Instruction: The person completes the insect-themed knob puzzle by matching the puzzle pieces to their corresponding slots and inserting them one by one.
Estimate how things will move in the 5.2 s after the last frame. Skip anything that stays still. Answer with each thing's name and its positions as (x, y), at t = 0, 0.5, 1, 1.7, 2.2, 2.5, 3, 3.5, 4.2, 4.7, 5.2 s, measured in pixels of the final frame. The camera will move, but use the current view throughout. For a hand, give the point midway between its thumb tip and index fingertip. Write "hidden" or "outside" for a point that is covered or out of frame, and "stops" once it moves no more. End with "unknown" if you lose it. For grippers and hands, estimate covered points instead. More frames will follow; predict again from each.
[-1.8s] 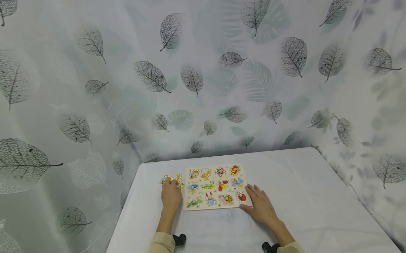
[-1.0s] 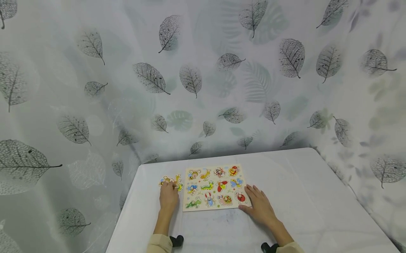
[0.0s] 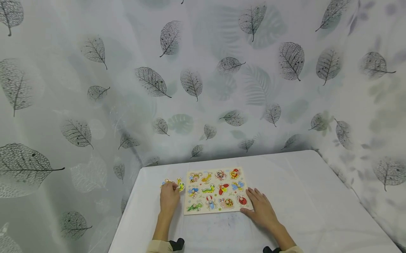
green caterpillar puzzle piece: (180, 188) (193, 189) (205, 188) (210, 188) stops
left hand: (179, 189) (193, 188) (203, 188) (209, 189) (210, 190) (210, 190) (210, 189) (208, 189) (180, 184) stops

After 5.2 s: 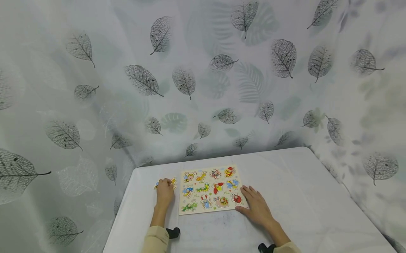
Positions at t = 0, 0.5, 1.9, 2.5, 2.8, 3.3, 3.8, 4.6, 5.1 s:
yellow-orange ant puzzle piece: (173, 183) (173, 181) (196, 174) (201, 175) stops
left hand: (173, 184) (174, 182) (197, 176) (202, 177) (203, 177) (204, 177) (204, 177) (202, 177) (193, 175)

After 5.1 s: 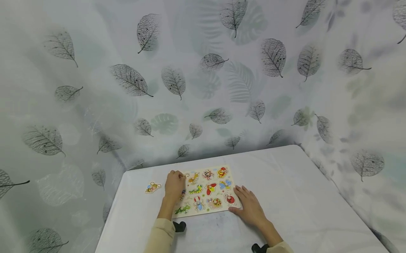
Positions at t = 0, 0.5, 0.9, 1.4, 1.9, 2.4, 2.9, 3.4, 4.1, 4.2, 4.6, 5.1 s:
striped bee puzzle piece: (153, 188) (153, 187) (154, 186) (153, 186) (153, 186) (160, 182) (174, 177) (181, 177) stops
left hand: (185, 177) (159, 181) (153, 186) (153, 187) (153, 187) (161, 182) (175, 177) (181, 177) (182, 179) stops

